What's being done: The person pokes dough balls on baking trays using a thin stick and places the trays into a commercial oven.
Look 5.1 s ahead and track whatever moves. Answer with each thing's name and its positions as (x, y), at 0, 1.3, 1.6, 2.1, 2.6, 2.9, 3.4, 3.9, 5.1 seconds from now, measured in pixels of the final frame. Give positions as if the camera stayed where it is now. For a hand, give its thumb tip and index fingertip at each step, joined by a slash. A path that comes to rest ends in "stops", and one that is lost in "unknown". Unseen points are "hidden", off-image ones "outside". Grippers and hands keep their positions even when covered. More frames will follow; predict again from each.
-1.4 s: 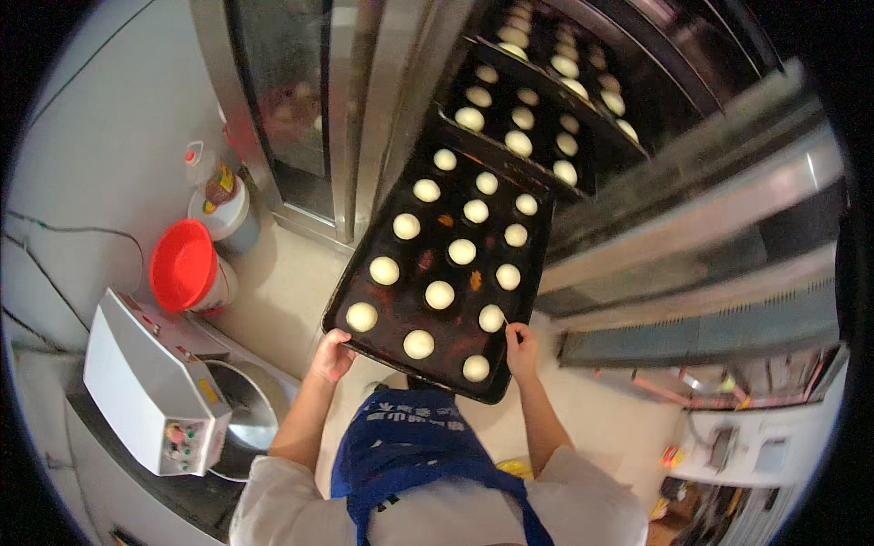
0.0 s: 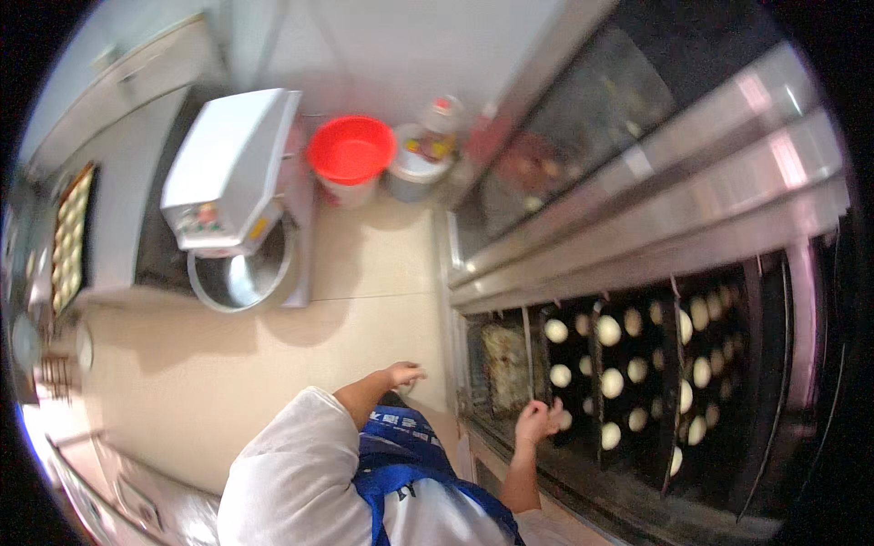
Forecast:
thin stick: hidden hidden (147, 214) (151, 209) (127, 242) (123, 243) hidden hidden hidden
left hand: (426, 375)/(417, 368) (272, 481)/(274, 479) (244, 490)/(247, 489) (251, 476)/(255, 474) (199, 444)/(198, 439) (242, 478)/(249, 478) (224, 458)/(226, 457) stops
right hand: (538, 403)/(539, 402) (152, 239)/(155, 236) (149, 207)/(150, 206) (151, 204)/(153, 204) (132, 238)/(131, 236) (128, 238)/(127, 236) (121, 244)/(122, 242) (122, 246)/(124, 245) (130, 237)/(133, 236)

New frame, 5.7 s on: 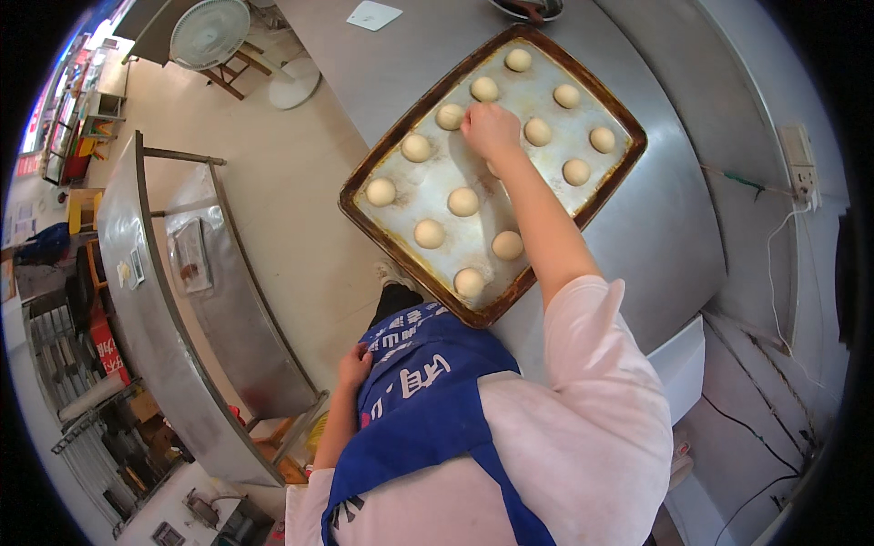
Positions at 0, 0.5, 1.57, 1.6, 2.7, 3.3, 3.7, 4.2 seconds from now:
thin stick: hidden hidden hidden hidden (589, 181) (560, 180) (541, 180) hidden
right hand: (475, 120)/(477, 122) (479, 106)/(478, 106) (487, 106)/(486, 107) (485, 106)/(484, 107) (593, 187)/(594, 185) (548, 206)/(544, 205) (545, 187)/(543, 189) (535, 213)/(538, 210)

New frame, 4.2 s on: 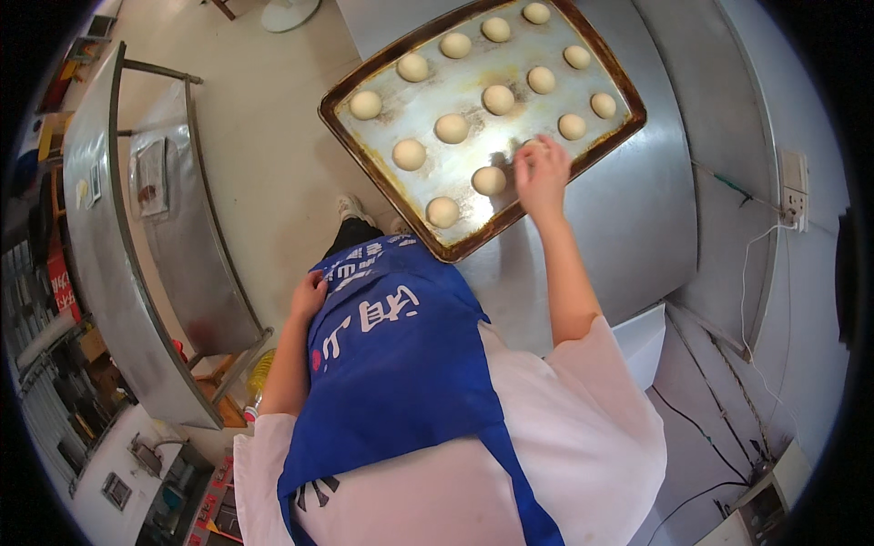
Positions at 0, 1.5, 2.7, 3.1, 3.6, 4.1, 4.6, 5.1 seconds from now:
silver brown-rimmed baking tray of dough balls: (488, 112) (500, 113) (563, 226) (596, 266) (619, 266) (622, 263) (644, 267) (648, 267)
thin stick: hidden (493, 217) (492, 277) (505, 321) (518, 317) (544, 315) (536, 415) (522, 498)
left hand: (323, 282)/(319, 273) (333, 130)/(345, 124) (335, 148)/(371, 134) (421, 176)/(448, 174) (466, 181)/(483, 182) (509, 189)/(520, 191) (540, 186)/(548, 188) (561, 175)/(563, 180)
right hand: (522, 160)/(525, 158) (502, 218)/(502, 219) (493, 286)/(492, 284) (501, 329)/(498, 329) (515, 325)/(512, 325) (544, 328)/(543, 329) (501, 431)/(505, 429) (519, 495)/(515, 490)

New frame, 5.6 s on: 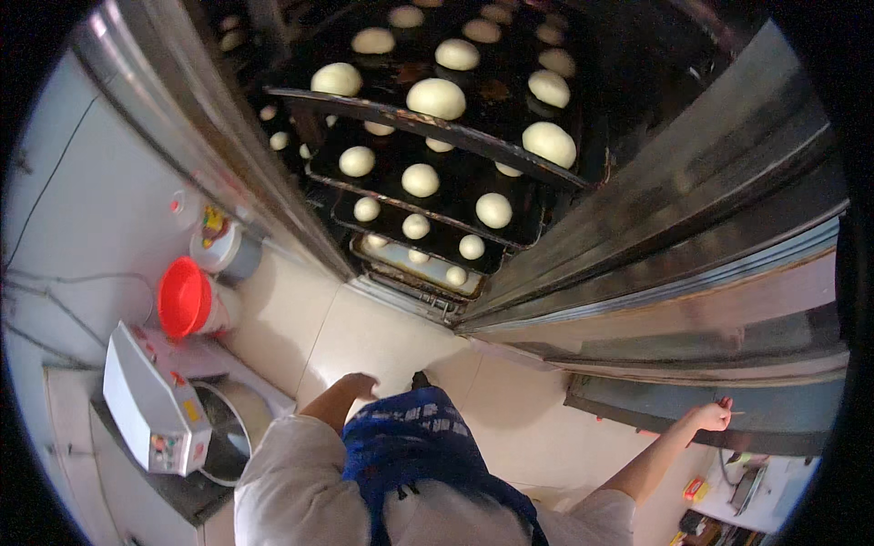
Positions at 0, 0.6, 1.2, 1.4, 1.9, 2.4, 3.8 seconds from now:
thin stick: (737, 412) hidden hidden hidden hidden hidden outside
steel oven door with glass window: (669, 300) (669, 300) (615, 270) (553, 216) hidden hidden hidden
left hand: (371, 398)/(370, 384) (372, 380)/(364, 369) (341, 481)/(338, 481) (358, 479)/(351, 476) (386, 448)/(392, 451) (387, 412)/(389, 416) outside/(357, 544)
right hand: (725, 409)/(725, 400) (700, 317)/(699, 316) (636, 329)/(635, 318) (557, 251)/(549, 235) (388, 66)/(392, 70) (316, 111)/(319, 114) outside

